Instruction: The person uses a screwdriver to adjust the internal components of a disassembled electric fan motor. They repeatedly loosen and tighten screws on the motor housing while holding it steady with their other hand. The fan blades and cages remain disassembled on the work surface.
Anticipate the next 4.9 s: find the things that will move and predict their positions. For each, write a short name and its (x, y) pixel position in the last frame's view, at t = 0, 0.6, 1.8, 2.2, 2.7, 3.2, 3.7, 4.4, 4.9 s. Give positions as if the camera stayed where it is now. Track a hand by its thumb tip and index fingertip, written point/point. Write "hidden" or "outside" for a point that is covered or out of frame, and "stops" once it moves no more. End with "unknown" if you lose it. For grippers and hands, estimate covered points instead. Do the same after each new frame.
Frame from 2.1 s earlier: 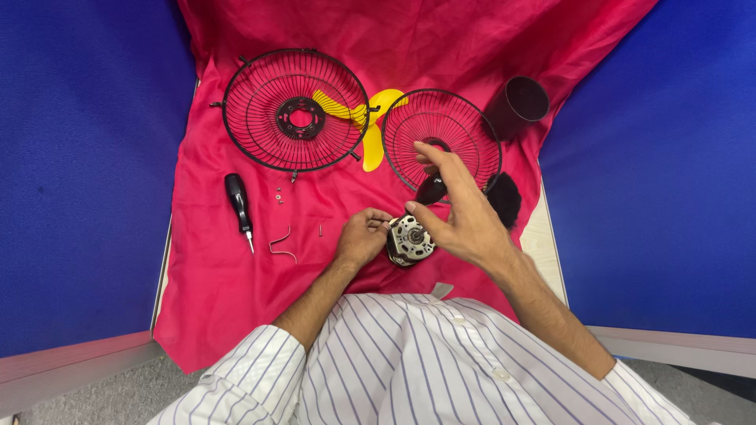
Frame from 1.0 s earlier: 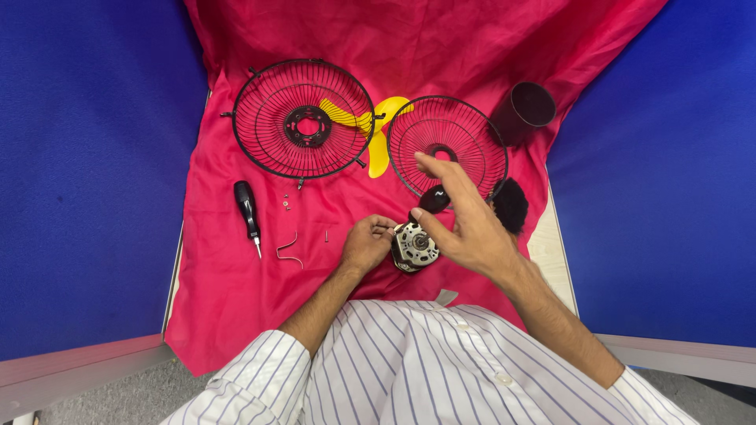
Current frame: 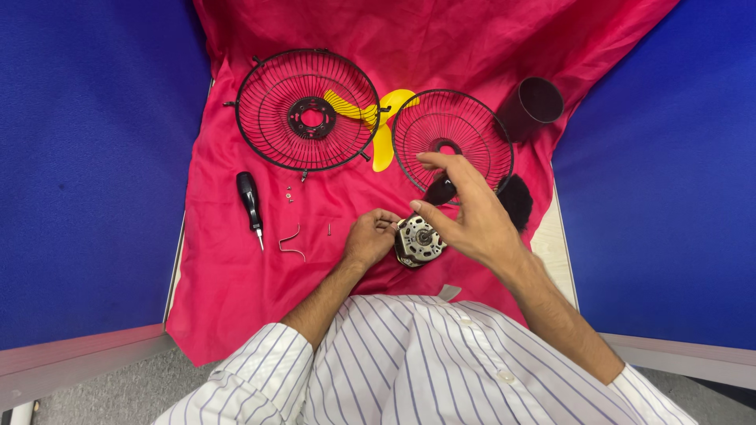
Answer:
right hand: (418, 206)/(424, 157) (418, 206)/(422, 166) (419, 213)/(415, 162) (419, 214)/(411, 163) (417, 204)/(424, 159) (419, 204)/(417, 158) (411, 220)/(396, 186) (411, 214)/(398, 172) (418, 204)/(422, 159)

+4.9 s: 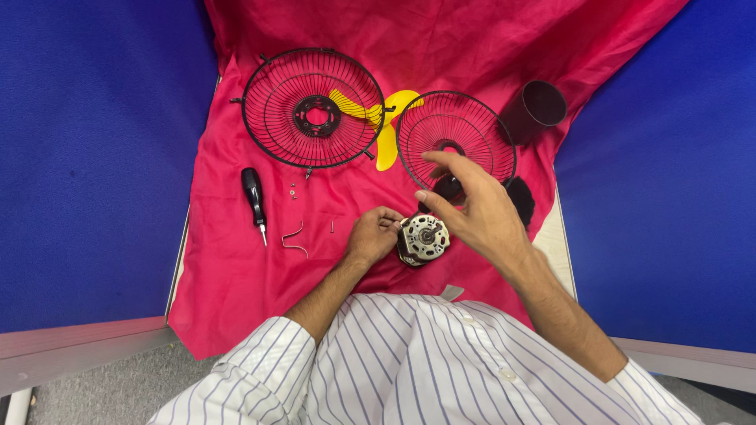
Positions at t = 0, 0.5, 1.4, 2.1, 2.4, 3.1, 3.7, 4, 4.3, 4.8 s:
right hand: (424, 201)/(430, 157) (420, 218)/(405, 172) (426, 195)/(432, 164) (420, 202)/(423, 165) (421, 206)/(410, 166) (418, 215)/(403, 171) (426, 203)/(424, 156) (423, 201)/(420, 161) (427, 214)/(415, 180) (429, 210)/(436, 184)

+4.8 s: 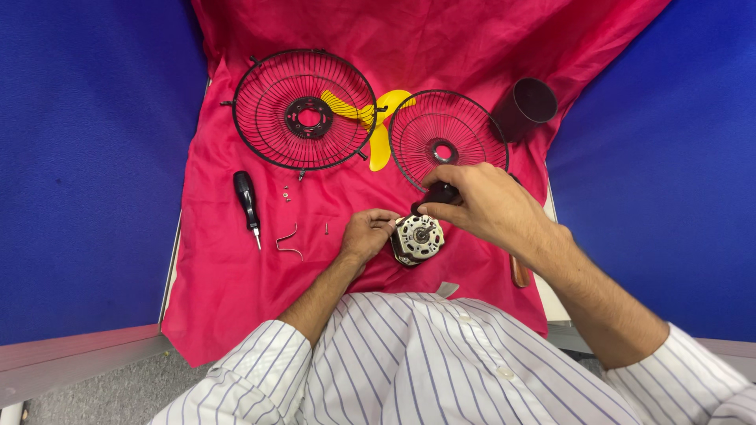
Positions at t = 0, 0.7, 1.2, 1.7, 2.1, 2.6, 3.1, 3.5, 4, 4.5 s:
long black-handled screwdriver: (436, 197) (428, 195) (423, 198) (425, 201) (425, 203) (422, 202) (423, 202) (448, 209) (488, 216) (486, 216)
left hand: (393, 224)/(398, 218) (391, 223)/(397, 219) (412, 235)/(407, 220) (417, 244)/(412, 219) (416, 244)/(413, 220) (415, 243)/(410, 219) (416, 243)/(408, 219) (423, 249)/(395, 220) (411, 248)/(392, 231) (345, 221)/(347, 211)
right hand: (424, 212)/(431, 187) (426, 212)/(406, 180) (435, 209)/(418, 195) (423, 210)/(438, 192) (438, 219)/(422, 198) (426, 215)/(423, 199) (417, 191)/(436, 185) (433, 214)/(446, 199) (513, 214)/(510, 201) (510, 216)/(509, 208)

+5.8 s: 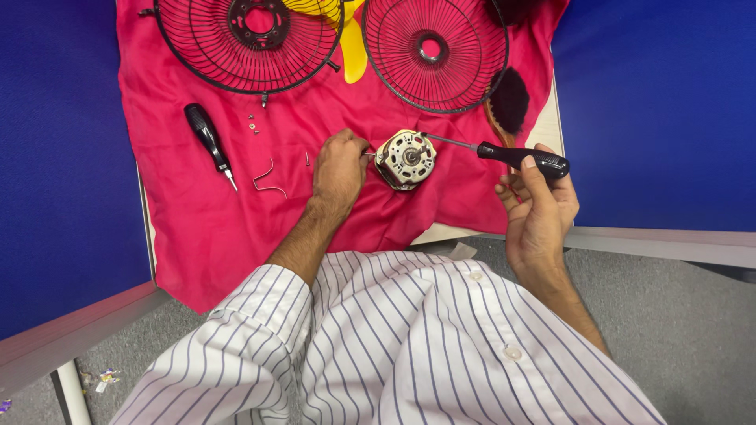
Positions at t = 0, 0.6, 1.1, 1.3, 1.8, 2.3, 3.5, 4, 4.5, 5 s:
round metal fan motor: (405, 161) (405, 161) (405, 161) (405, 161) (405, 161) (381, 162) stops
long black-handled screwdriver: (506, 155) (519, 146) (502, 155) (503, 157) (442, 134) (420, 122) (398, 105) (367, 111) (353, 101) (356, 107)
thin silver screw: (370, 156) (359, 163) (350, 155) (350, 141) (373, 118) (351, 119) (366, 124) hidden hidden hidden
left hand: (367, 156)/(366, 146) (352, 166)/(348, 161) (342, 158)/(342, 156) (347, 144)/(346, 148) (373, 122)/(376, 124) (351, 123)/(347, 127) (360, 131)/(361, 119) (355, 148)/(354, 133) stops
right hand: (530, 162)/(537, 148) (551, 150)/(552, 138) (506, 155)/(524, 142) (506, 155)/(526, 146) (416, 132)/(429, 118) (387, 130)/(398, 120) (373, 128)/(376, 115) (374, 144)/(372, 121) (370, 135)/(361, 117) (370, 146)/(361, 128)

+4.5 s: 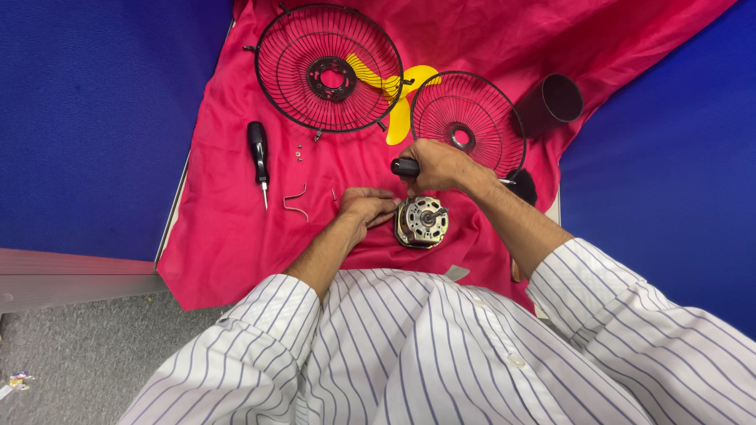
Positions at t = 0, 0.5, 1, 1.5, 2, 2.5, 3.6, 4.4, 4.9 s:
long black-handled screwdriver: (409, 168) (410, 173) (428, 170) (457, 228) (457, 188) (420, 185) (414, 183) stops
right hand: (416, 197)/(411, 181) (413, 206)/(409, 190) (418, 192)/(425, 180) (429, 238)/(441, 228) (429, 196)/(437, 189) (414, 207)/(417, 196) (410, 212)/(411, 193) stops

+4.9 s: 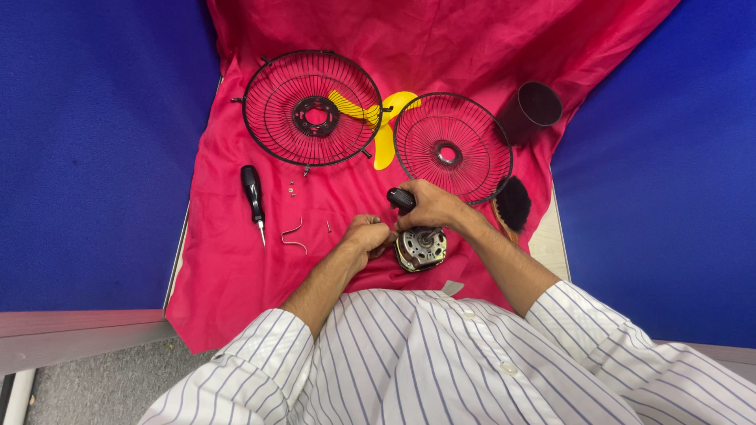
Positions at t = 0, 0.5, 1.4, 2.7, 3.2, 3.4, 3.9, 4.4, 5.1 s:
long black-handled screwdriver: (403, 199) (460, 162) (443, 206) (460, 207) (456, 208) (454, 210) (453, 214) (454, 213) (449, 208)
right hand: (399, 227)/(398, 208) (444, 166)/(447, 145) (430, 208)/(435, 188) (450, 207)/(458, 188) (447, 210)/(453, 190) (445, 215)/(449, 192) (444, 221)/(447, 199) (445, 219)/(448, 197) (440, 214)/(441, 193)

